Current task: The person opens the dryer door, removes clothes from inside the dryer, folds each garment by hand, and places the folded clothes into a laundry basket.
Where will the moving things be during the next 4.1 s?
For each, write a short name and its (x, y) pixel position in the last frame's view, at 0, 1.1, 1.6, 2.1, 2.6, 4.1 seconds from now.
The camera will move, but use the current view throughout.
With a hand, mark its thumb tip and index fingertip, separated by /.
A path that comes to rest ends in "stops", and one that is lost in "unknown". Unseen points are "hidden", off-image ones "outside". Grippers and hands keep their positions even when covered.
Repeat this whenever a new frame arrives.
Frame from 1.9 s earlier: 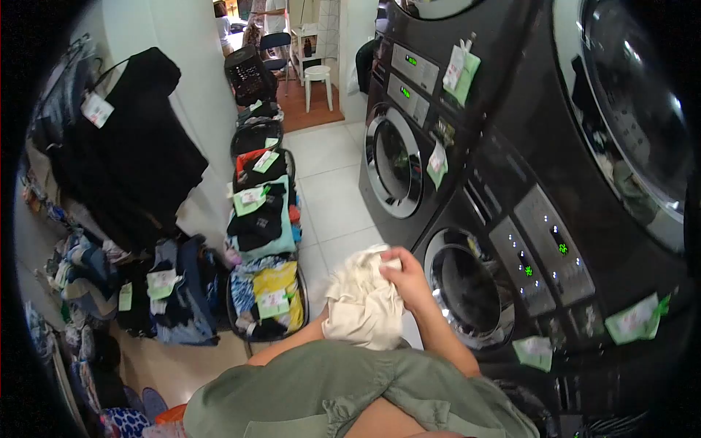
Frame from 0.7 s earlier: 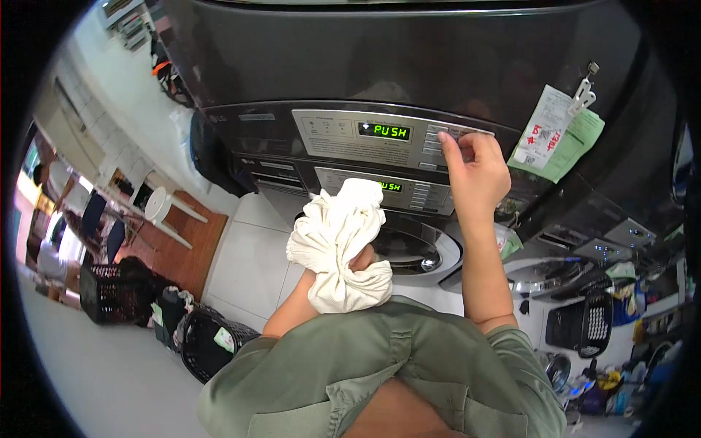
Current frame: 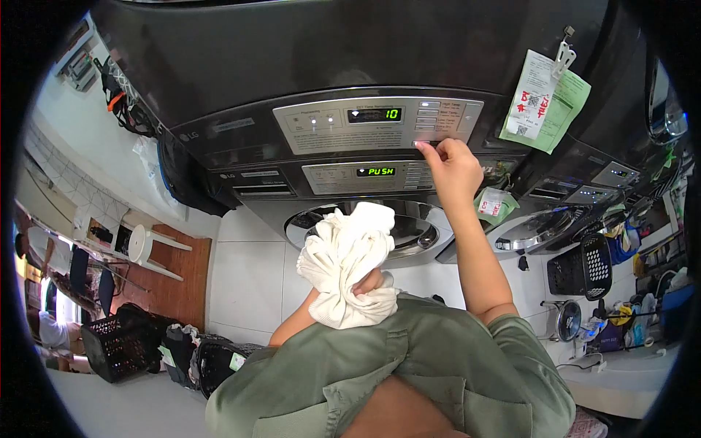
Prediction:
cream drawstring pants: (350, 263) (559, 278) (629, 291) (639, 303) (666, 296) (618, 344)
left hand: (328, 232)/(362, 261) (583, 254)/(585, 259) (645, 265)/(654, 255) (675, 262)/(674, 262) (642, 312)/(639, 302) (634, 318)/(627, 328)
right hand: (423, 148)/(441, 158) (624, 292)/(615, 280) (671, 285)/(673, 283) unknown

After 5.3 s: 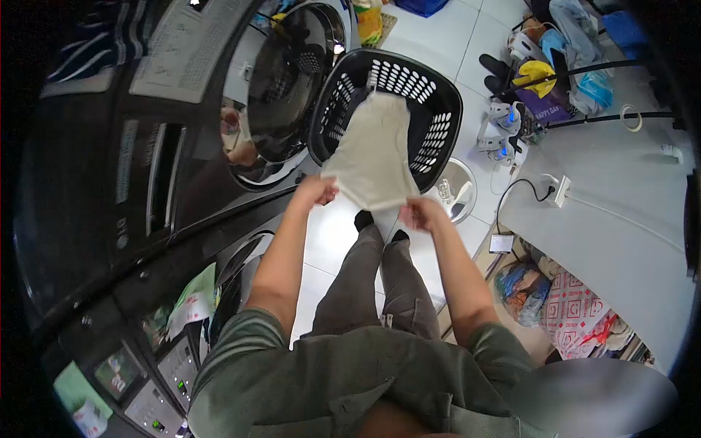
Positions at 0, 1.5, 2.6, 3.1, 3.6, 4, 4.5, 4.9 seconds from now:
cream drawstring pants: (372, 155) (383, 123) stops
left hand: (335, 179)/(336, 185) (342, 249)/(338, 242) (460, 96)/(453, 99) (408, 71)/(405, 80) outside outside outside unknown
right hand: (408, 198)/(405, 204) (426, 238)/(433, 238) (576, 179)/(570, 192) (543, 101)/(542, 110) outside unknown

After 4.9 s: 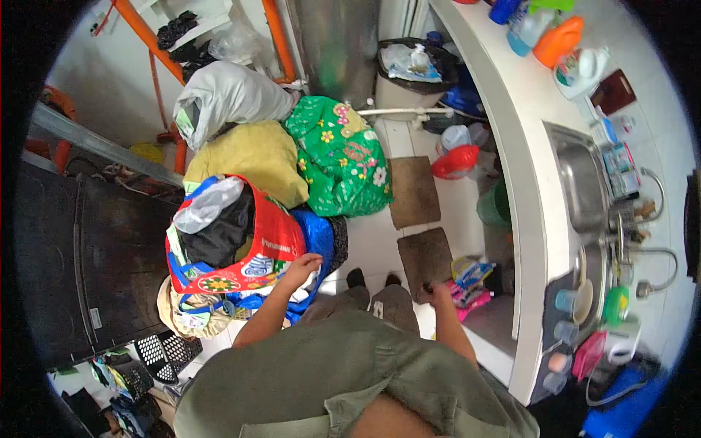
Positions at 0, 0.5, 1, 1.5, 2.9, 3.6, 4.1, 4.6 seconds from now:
left hand: (320, 263)/(320, 260) (301, 369)/(295, 363) (336, 389)/(338, 387) outside/(356, 435) (205, 421)/(211, 419) outside (165, 429)/(170, 430) (113, 388)/(114, 388)
right hand: (420, 293)/(427, 291) (444, 73)/(435, 78) (356, 266)/(360, 265) (317, 332)/(323, 331) (199, 377)/(202, 376) (160, 372)/(164, 372) (158, 375)/(161, 374) (70, 375)/(68, 372)

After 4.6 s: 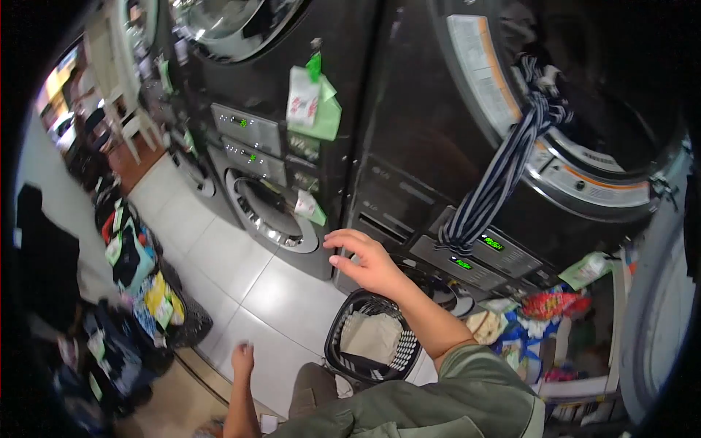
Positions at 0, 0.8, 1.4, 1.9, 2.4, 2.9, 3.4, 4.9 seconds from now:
dark underwear with white waistband: hidden (596, 97) (625, 325) (522, 361) (496, 347) (495, 372) (462, 408) (405, 381)
left hand: (251, 346)/(245, 344) (505, 69)/(487, 32) (554, 277)/(554, 252) (528, 271)/(544, 264) (416, 230)/(419, 210) (418, 241)/(414, 240) (331, 298)/(381, 322) (381, 354)/(376, 366)
right hand: (335, 262)/(330, 246) (613, 65)/(615, 72) (670, 293)/(670, 288) (564, 319)/(569, 308) (554, 329)/(556, 308) (551, 364)/(547, 347) (523, 412)/(503, 405) (429, 377)/(403, 378)

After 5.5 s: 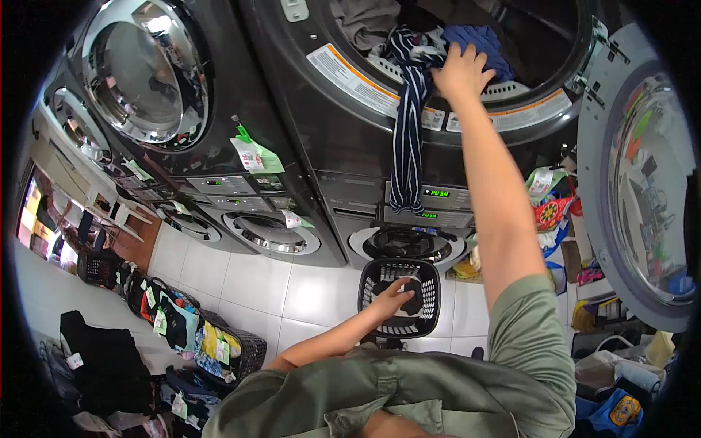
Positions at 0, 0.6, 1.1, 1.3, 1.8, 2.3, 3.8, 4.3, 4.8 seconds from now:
navy Levi's underwear with red waistband: (436, 68) (455, 142) (424, 191) (411, 233) (435, 295) (413, 321) (423, 307) (406, 288) (388, 359)
navy and white striped shirt: (410, 126) (402, 128) (403, 139) (387, 160) (405, 186) stops
left hand: (414, 292)/(412, 282) (415, 160)/(428, 157) (400, 171)/(424, 179) (375, 184)/(382, 181) (430, 297)/(436, 273) (393, 318)/(393, 322) (336, 313)/(322, 296) (324, 269)/(334, 248) (334, 361)/(339, 359)
right hand: (444, 66)/(458, 45) (411, 205)/(415, 193) (429, 172)/(427, 179) (444, 213)/(448, 214) (484, 279)/(498, 264) (502, 280)/(499, 269) (515, 273)/(507, 263) (492, 281)/(502, 277) (433, 372)/(426, 362)

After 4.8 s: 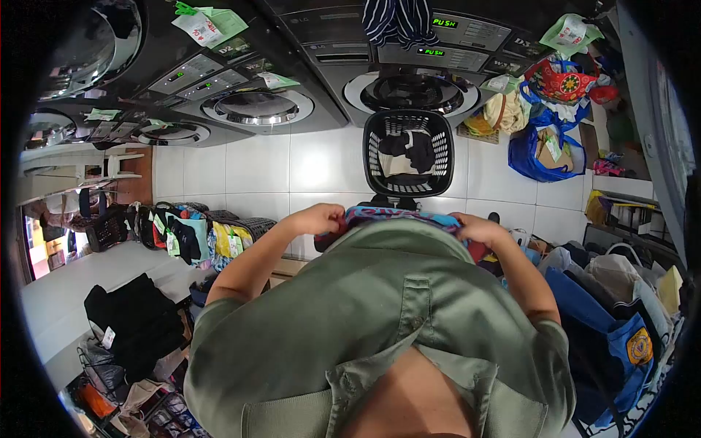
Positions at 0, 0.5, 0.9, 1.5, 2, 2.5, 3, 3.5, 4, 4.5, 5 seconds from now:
navy Levi's underwear with red waistband: (400, 222) (403, 151) (414, 205) (414, 205) (414, 205) (414, 205) (414, 205) (414, 205) (414, 205) (414, 205) hidden
navy and white striped shirt: (398, 24) (398, 24) outside (433, 3) (422, 147) (384, 98) (382, 93) (389, 50) (398, 179) (396, 112) (400, 108)
left hand: (337, 231)/(343, 227) (410, 193)/(411, 172) (365, 166)/(362, 152) outside (429, 109)/(427, 104) outside/(308, 2) outside outside (314, 152)/(327, 155) (381, 83)/(406, 60) (388, 29)/(394, 32)
right hand: (453, 238)/(444, 226) (426, 159)/(422, 151) unknown

